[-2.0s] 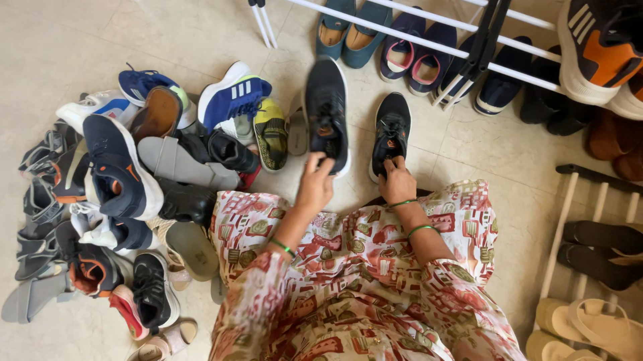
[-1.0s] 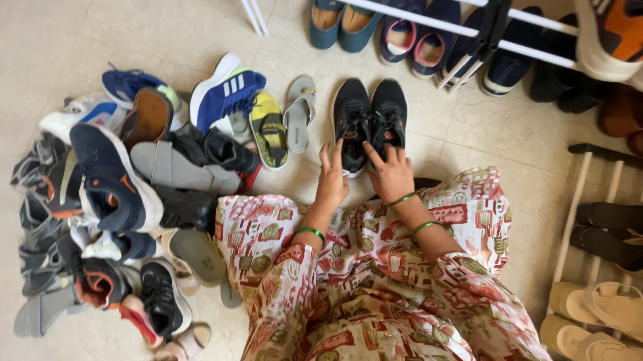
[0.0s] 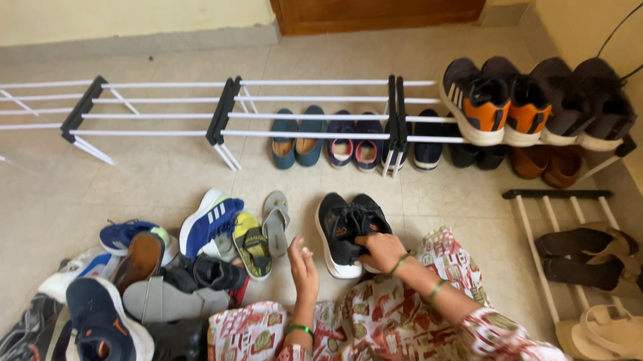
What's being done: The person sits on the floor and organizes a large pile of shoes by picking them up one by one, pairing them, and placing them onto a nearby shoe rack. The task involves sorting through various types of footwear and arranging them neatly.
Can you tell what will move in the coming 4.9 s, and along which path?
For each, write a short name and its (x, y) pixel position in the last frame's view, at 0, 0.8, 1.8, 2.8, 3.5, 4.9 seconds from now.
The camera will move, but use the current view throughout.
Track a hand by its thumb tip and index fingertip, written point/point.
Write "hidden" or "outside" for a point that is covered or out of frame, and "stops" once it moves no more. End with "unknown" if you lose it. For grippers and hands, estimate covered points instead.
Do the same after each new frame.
black sneaker with orange logo: (339, 234) (382, 104) (395, 113) stops
black sneaker with orange logo: (373, 227) (417, 98) (426, 121) (426, 121) hidden hidden
navy sneaker with white sole and orange accents: (106, 323) (106, 323) (106, 323) (106, 323) (106, 323) (128, 259)
left hand: (304, 250)/(299, 236) (338, 284)/(328, 257) (339, 291)/(331, 254) (295, 248)/(287, 229) (239, 234)/(226, 228) (149, 280)/(121, 282)
right hand: (360, 260)/(356, 242) (396, 130)/(398, 115) (359, 246)/(359, 245) (357, 257)/(356, 255) stops

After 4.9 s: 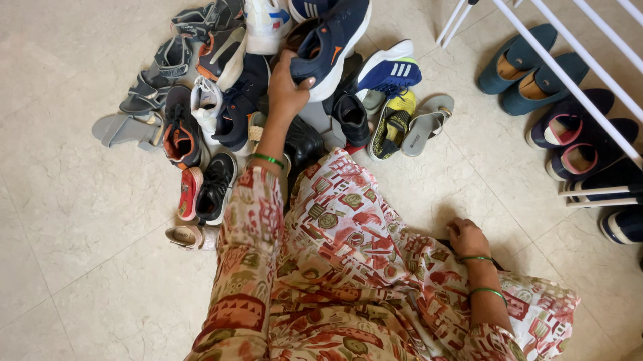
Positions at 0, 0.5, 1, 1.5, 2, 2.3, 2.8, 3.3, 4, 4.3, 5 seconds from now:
navy sneaker with white sole and orange accents: (330, 45) (330, 23) (326, 42) stops
small black leather school shoe: (303, 145) (300, 140) (296, 134) (291, 132) (437, 179) (434, 180) (426, 182) stops
grey strap sandal: (321, 120) (321, 120) (321, 120) (321, 120) (321, 120) (321, 120) (321, 120) (309, 104) (418, 98) (411, 126) (411, 126)
black velcro school shoe: (298, 130) (298, 130) (298, 130) (298, 130) (298, 130) (298, 130) (298, 130) (298, 130) (298, 130) (298, 130) (311, 102)
left hand: (313, 80)/(298, 60) (325, 53)/(313, 8) (284, 109)/(268, 106) (304, 128)/(298, 126) (422, 209)/(430, 200) (423, 206)/(425, 207) (386, 145)/(388, 143) (302, 102)/(290, 97) (407, 86)/(401, 71) (405, 108)/(405, 87) (320, 126)/(306, 106)
right hand: (450, 228)/(451, 224) (451, 229)/(453, 226) (450, 226)/(452, 221) (439, 225)/(438, 221) (444, 226)/(442, 220) (443, 224)/(442, 219) (441, 225)/(440, 219) stops

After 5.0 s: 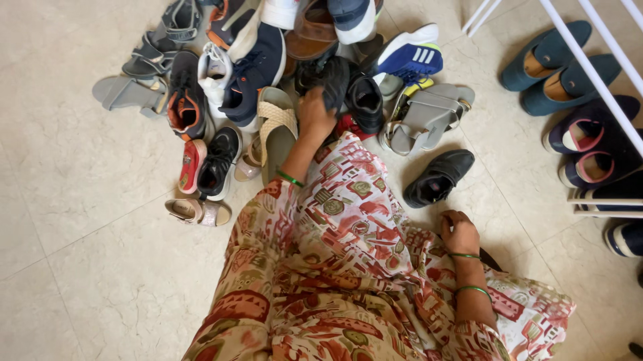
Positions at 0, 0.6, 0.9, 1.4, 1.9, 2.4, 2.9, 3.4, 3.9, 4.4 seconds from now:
black velcro school shoe: (330, 82) (327, 89) (315, 112) (314, 125) (314, 125) (314, 125) (314, 125) (314, 125) (322, 117) (317, 117)
black velcro school shoe: (365, 101) (365, 101) (365, 101) (366, 96) (359, 92) (379, 91) (504, 200) (485, 200) (521, 204) (508, 193)
left hand: (335, 109)/(322, 86) (324, 119)/(320, 103) (325, 124)/(325, 112) (375, 116)/(370, 105) (357, 105)/(350, 97) (358, 128)/(351, 122) (469, 221)/(472, 217) (456, 207)/(462, 199) (329, 136)/(326, 128) (316, 133)/(312, 125)
right hand: (444, 219)/(443, 213) (443, 220)/(441, 214) (442, 218)/(440, 213) (443, 218)/(442, 214) (422, 211)/(455, 189) (443, 207)/(462, 186) (463, 233)/(492, 214) (453, 221)/(468, 216) (493, 231)/(507, 227) (473, 217)/(485, 208)

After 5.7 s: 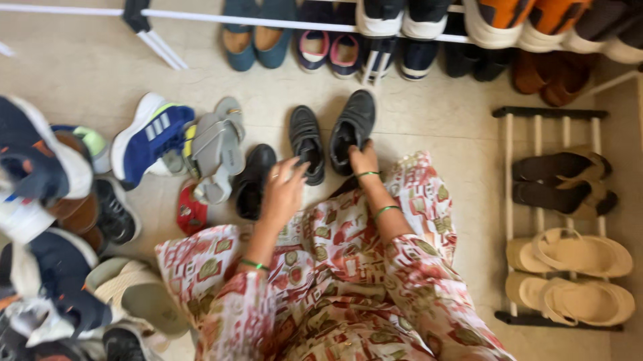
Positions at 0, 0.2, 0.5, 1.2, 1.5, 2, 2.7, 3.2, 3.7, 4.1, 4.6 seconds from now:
black velcro school shoe: (353, 129) (342, 136) (334, 137) (336, 132) stops
pair of beige sandals: (569, 277) (569, 277) (569, 277) (569, 277) (581, 262) (563, 264) (552, 269) (545, 279) stops
pair of dark brown flip-flops: (563, 183) (563, 183) (563, 183) (563, 183) (563, 183) (563, 183) (563, 183) (563, 183) (535, 170) (545, 190) (537, 200)
left hand: (303, 181)/(306, 165) (288, 183)/(290, 168) (300, 179)/(294, 161) (352, 154)/(359, 140) (467, 184)/(480, 170) (484, 179)/(496, 157) (484, 181)/(498, 157) (486, 183)/(498, 162) (475, 178)/(486, 166) (480, 175)/(492, 162) (342, 177)/(342, 161)
right hand: (353, 144)/(368, 137) (350, 150)/(360, 144) (349, 157)/(354, 144) (495, 153)/(500, 147) (563, 236)/(605, 255) (572, 257)/(581, 256) (576, 266)/(593, 266) (562, 203)/(571, 192) (542, 147)/(562, 158) (556, 166)/(581, 178) (377, 143)/(376, 144)

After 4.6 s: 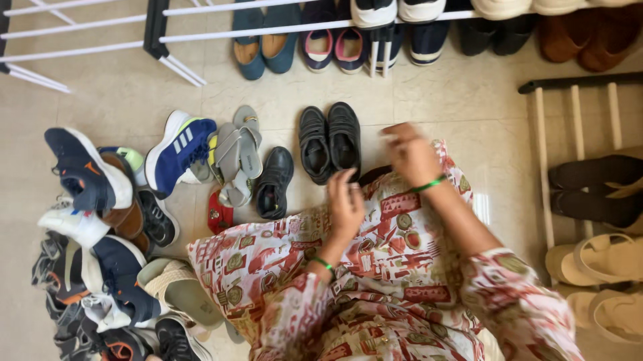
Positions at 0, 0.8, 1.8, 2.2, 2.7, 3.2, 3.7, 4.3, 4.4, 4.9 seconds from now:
small black leather school shoe: (273, 183) (273, 183) (273, 183) (273, 183) (273, 183) (273, 183) (273, 183) (271, 176) (273, 173) (281, 170)
black velcro school shoe: (345, 139) (338, 136) (595, 96) (596, 107) (608, 97) (580, 118) (580, 118) hidden hidden hidden
black velcro school shoe: (314, 144) (310, 148) (590, 54) (580, 68) (584, 60) (572, 85) (572, 85) hidden hidden hidden
left hand: (354, 185)/(352, 169) (317, 205)/(310, 189) (484, 168)/(496, 140) (478, 164)/(487, 139) (477, 163)/(484, 138) (432, 190)/(423, 163) (244, 203)/(235, 187) (253, 195)/(246, 185) (257, 196)/(248, 181) (274, 186)/(264, 174)
right hand: (389, 145)/(388, 146) (318, 156)/(331, 159) (603, 68)/(594, 90) (604, 63)/(589, 83) (592, 61)/(621, 69) (423, 94)/(431, 84) (328, 170)/(326, 168) (323, 182)/(323, 179) (324, 183)/(323, 180) (321, 188)/(318, 184)

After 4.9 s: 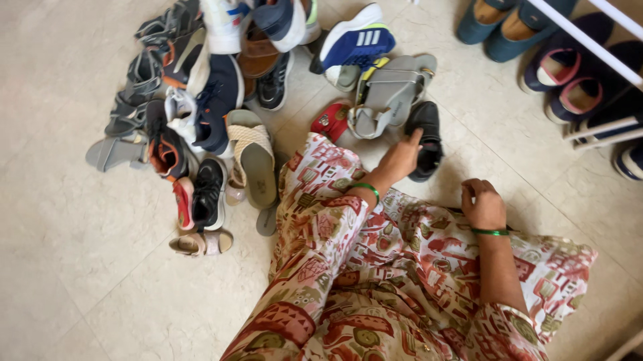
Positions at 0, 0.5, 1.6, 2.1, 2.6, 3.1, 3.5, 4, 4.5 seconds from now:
small black leather school shoe: (424, 140) (430, 131) (418, 128) stops
small black sneaker with white sole: (273, 82) (273, 82) (277, 80) (292, 94) (303, 91) (308, 100) (410, 158) (403, 165) (445, 142)
left hand: (418, 150)/(419, 134) (421, 152)/(424, 127) (280, 105)/(260, 88) (298, 119)/(281, 108) (303, 120)/(281, 107) (287, 112)/(261, 76) (386, 138)/(384, 120) (388, 138)/(382, 125) (253, 181)/(231, 161)
right hand: (465, 189)/(465, 183) (459, 186)/(460, 183) (459, 187)/(459, 183) (455, 186)/(455, 181) (456, 185)/(456, 181) (433, 176)/(440, 156) (433, 195)/(446, 161) (410, 213)/(411, 197) (430, 191)/(434, 186)

